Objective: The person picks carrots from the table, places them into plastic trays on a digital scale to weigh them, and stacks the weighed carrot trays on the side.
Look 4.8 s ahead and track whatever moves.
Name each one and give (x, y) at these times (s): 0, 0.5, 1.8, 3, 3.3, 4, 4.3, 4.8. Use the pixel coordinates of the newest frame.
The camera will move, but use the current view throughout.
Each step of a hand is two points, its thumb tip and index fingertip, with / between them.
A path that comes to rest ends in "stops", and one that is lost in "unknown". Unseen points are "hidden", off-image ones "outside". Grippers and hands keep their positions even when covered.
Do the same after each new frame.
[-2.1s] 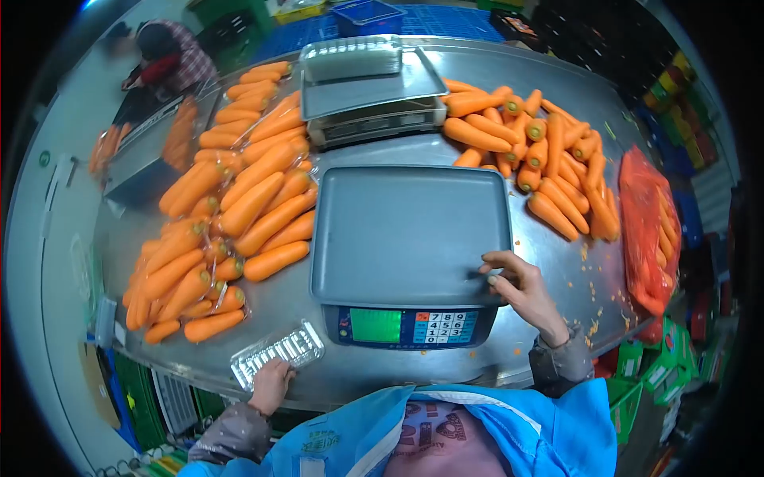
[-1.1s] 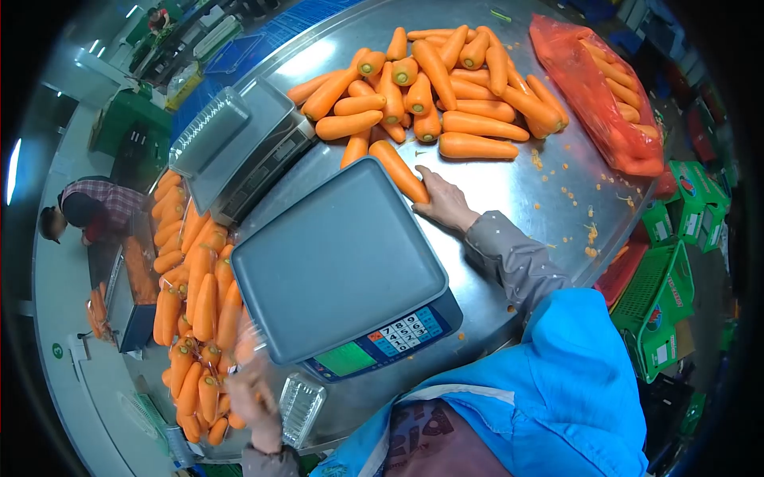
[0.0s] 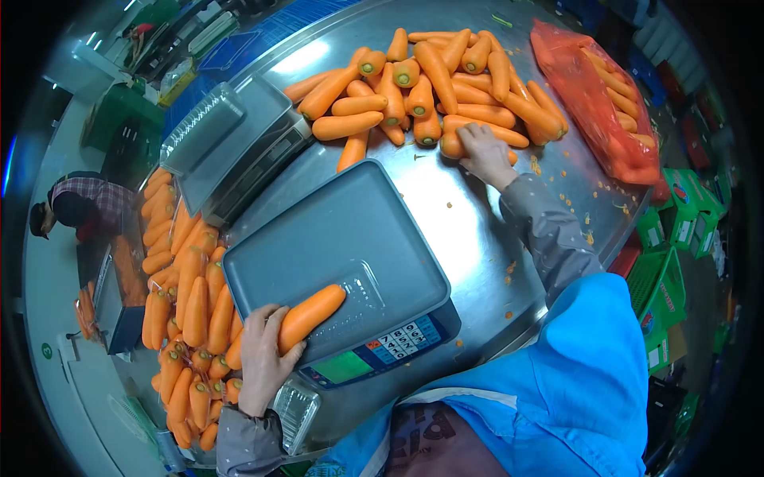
clear plastic tray: (334, 305) (334, 305) (325, 279) (185, 231) (178, 242) stops
orange carrot: (310, 316) (297, 314) (292, 286) (174, 228) (166, 244) stops
orange carrot: (475, 148) (448, 174) (334, 289) (187, 229) (183, 242) stops
left hand: (300, 349)/(284, 310) (277, 346)/(251, 317) (301, 331)/(286, 274) (189, 259)/(164, 241) (176, 272)/(149, 253) (308, 435)/(301, 434) (305, 432)/(301, 429) (301, 430)/(296, 429)
right hand: (467, 157)/(461, 133) (491, 162)/(467, 148) (366, 284)/(358, 241) (351, 273)/(345, 259) (355, 282)/(349, 268) (361, 305)/(353, 289) (373, 309)/(365, 293) (391, 276)/(381, 262)

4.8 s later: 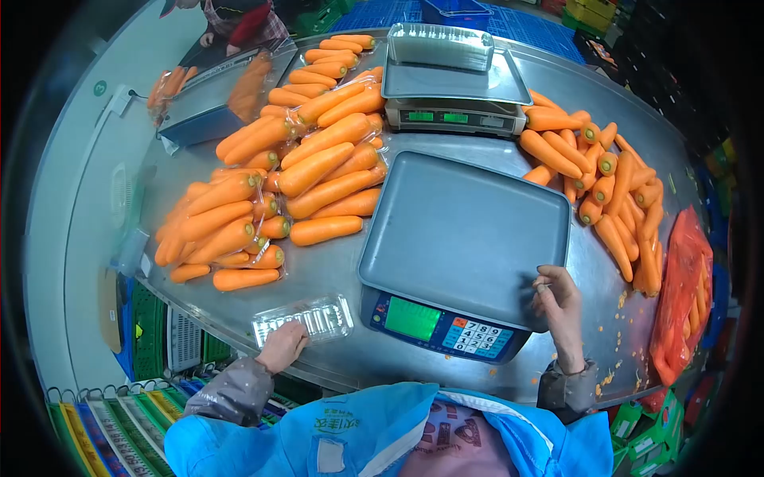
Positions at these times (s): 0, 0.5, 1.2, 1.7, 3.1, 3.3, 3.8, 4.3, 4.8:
clear plastic tray: hidden (452, 266) (516, 280) hidden (463, 266) (451, 269) (456, 269) (452, 254) (350, 113)
orange carrot: (614, 247) (614, 247) (616, 267) (566, 328) (453, 274) (438, 273) (444, 278) (448, 266) (356, 124)
orange carrot: (624, 237) (624, 237) (624, 237) (624, 237) (467, 251) (463, 255) (471, 258) (479, 242) (360, 97)
left hand: (304, 341)/(302, 336) (426, 292)/(433, 290) (495, 289)/(509, 270) (544, 289)/(578, 280) (402, 282)/(418, 253) (392, 277)/(406, 248) (415, 289)/(454, 217) (426, 281)/(463, 219) (344, 140)/(342, 84)
right hand: (539, 286)/(539, 271) (593, 267)/(597, 258) (628, 265)/(616, 263) (601, 292)/(595, 272) (515, 289)/(511, 250) (504, 290)/(510, 246) (492, 292)/(509, 243) (496, 270)/(514, 229) (513, 255)/(521, 228)

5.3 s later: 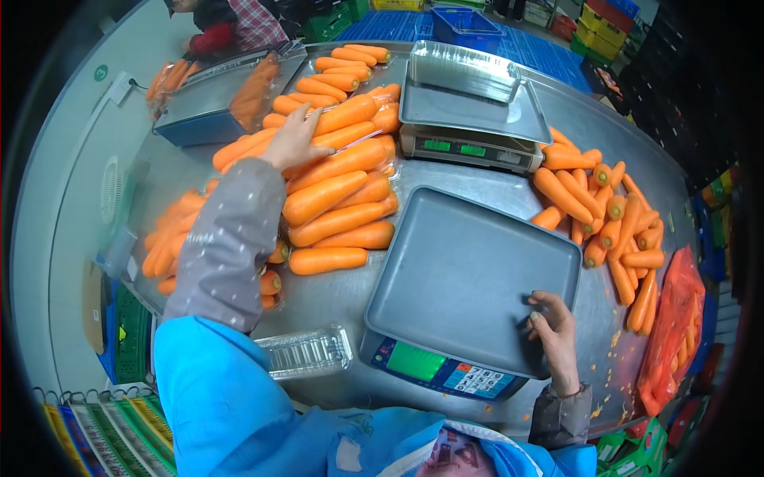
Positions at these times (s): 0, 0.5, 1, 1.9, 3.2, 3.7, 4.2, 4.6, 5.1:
clear plastic tray: (338, 128) (325, 138) stops
clear plastic tray: hidden hidden hidden (335, 324) (469, 313) (469, 313) (469, 313) (469, 313) (490, 317)
orange carrot: (341, 137) (326, 146) stops
orange carrot: (562, 196) (562, 196) (562, 196) (559, 194) (482, 312) (463, 312) (450, 319) (453, 319) (477, 326)
orange carrot: (578, 192) (578, 192) (578, 192) (578, 192) (573, 305) (537, 321) (479, 305) (486, 305) (513, 309)
left hand: (325, 151)/(317, 108) (313, 383)/(315, 369) (306, 376)/(307, 372) (324, 360)/(325, 360) (435, 319)/(466, 285) (431, 318)/(452, 279) (413, 330)/(426, 285) (414, 295)/(395, 240) (454, 314)/(432, 271)
right hand: (533, 314)/(533, 296) (530, 330)/(531, 310) (550, 339)/(551, 319) (577, 212)/(577, 197) (575, 362)/(600, 316) (562, 319)/(560, 303) (487, 307)/(482, 286) (540, 329)/(548, 301) (537, 341)/(546, 307)

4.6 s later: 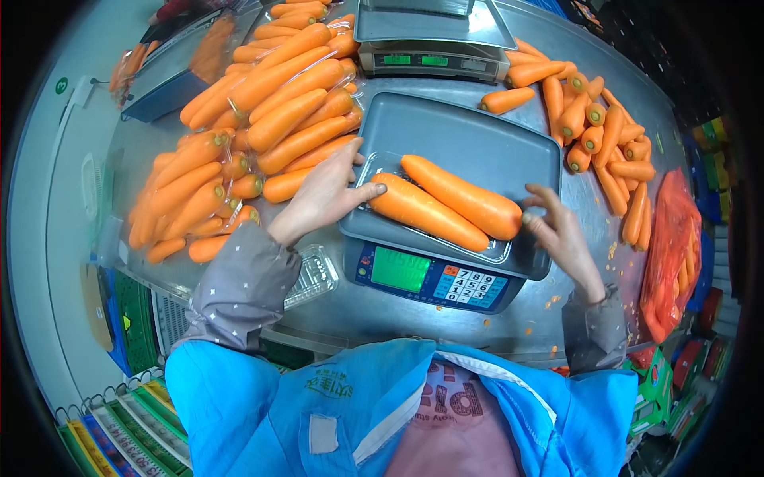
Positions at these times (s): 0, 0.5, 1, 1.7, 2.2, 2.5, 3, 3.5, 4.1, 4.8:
clear plastic tray: (437, 211) (466, 206) (355, 147) (187, 123) (194, 122) (171, 132) hidden hidden hidden hidden
orange carrot: (427, 212) (454, 216) (342, 163) (181, 128) (186, 130) (163, 141) hidden hidden hidden hidden
orange carrot: (462, 197) (491, 196) (382, 123) (192, 105) (199, 107) (178, 120) hidden hidden hidden hidden
orange carrot: hidden hidden hidden hidden hidden hidden hidden (614, 137) (607, 144) (566, 194)
left hand: (380, 189)/(356, 140) (426, 204)/(399, 167) (275, 138)/(294, 118) (145, 135)/(151, 135) (155, 133)/(152, 144) (211, 203)/(209, 194) (285, 316)/(283, 310) (281, 309)/(279, 308) (419, 251)/(435, 235) (557, 203)/(539, 160)
right hand: (525, 217)/(529, 189) (523, 231)/(528, 197) (506, 157)/(488, 107) (463, 187)/(463, 166) (463, 194)/(466, 177) (480, 206)/(477, 182) (500, 231)/(489, 201) (572, 178)/(568, 163) (591, 151)/(610, 141) (597, 220)/(557, 210)

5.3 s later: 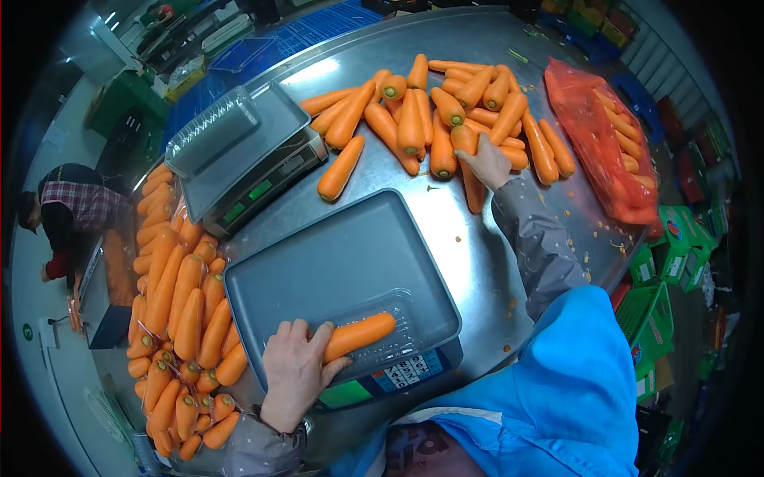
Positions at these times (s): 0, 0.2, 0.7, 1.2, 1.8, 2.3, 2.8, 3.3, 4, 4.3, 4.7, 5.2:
digital scale with blue keypad: (344, 298) (344, 298) (344, 298) (344, 298) (344, 298) (344, 298) (344, 298) (344, 298) (344, 298) (350, 303) (367, 303) (361, 304)
clear plastic tray: (352, 332) (352, 332) (352, 332) (352, 332) (316, 327) (146, 311) (101, 319) (97, 295) stops
orange carrot: (349, 336) (344, 336) (316, 323) (305, 325) (288, 324) (134, 315) (98, 326) (96, 303) stops
orange carrot: (469, 167) (467, 163) (379, 312) (335, 342) (329, 337) (147, 305) (101, 307) (94, 287) stops
left hand: (342, 363)/(328, 327) (326, 367)/(309, 322) (293, 343)/(276, 319) (252, 358)/(228, 332) (278, 369)/(266, 351) (167, 363)/(151, 331) (110, 332)/(106, 325) (111, 304)/(114, 303) (273, 393)/(269, 373) (297, 389)/(296, 373) (320, 397)/(306, 385) (325, 410)/(306, 396)
right hand: (457, 153)/(480, 141) (465, 143)/(481, 132) (419, 293)/(409, 252) (430, 288)/(424, 267) (394, 294)/(383, 255) (270, 304)/(267, 263) (354, 247)/(350, 226) (382, 252)/(383, 238) (474, 260)/(472, 247) (460, 303)/(447, 303) (479, 307)/(468, 299) (478, 307)/(468, 301)

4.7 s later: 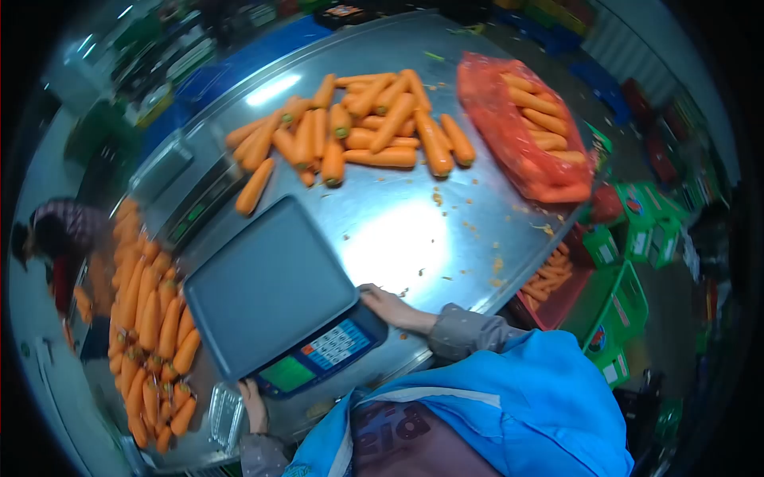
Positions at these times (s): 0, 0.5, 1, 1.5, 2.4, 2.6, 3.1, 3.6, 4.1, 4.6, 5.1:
stack of clear plastic trays: (226, 417) (226, 417) (226, 417) (226, 417) (226, 417) (226, 417) (246, 424) (251, 414) (437, 266) (428, 277) (428, 277)
clear plastic tray: hidden hidden hidden hidden (221, 322) (261, 314) (261, 314) (261, 314) (270, 308) (273, 294) (276, 276)
left hand: (246, 379)/(240, 370) (248, 389)/(235, 377) (228, 427)/(221, 423) (232, 441)/(229, 442) (208, 374)/(200, 369) (207, 364)/(188, 350) (233, 420)/(225, 413) (235, 405)/(227, 396) (264, 349)/(250, 318) (274, 336)/(264, 321) (318, 295)/(320, 272)
right hand: (360, 295)/(360, 290) (357, 295)/(358, 291) (361, 294)/(359, 290) (373, 286)/(370, 285) (371, 287)/(369, 288) (372, 288)/(371, 290) (371, 289)/(373, 288) (323, 386)/(300, 358) (492, 248)/(482, 247) (445, 179)/(461, 165) (467, 157)/(440, 160)

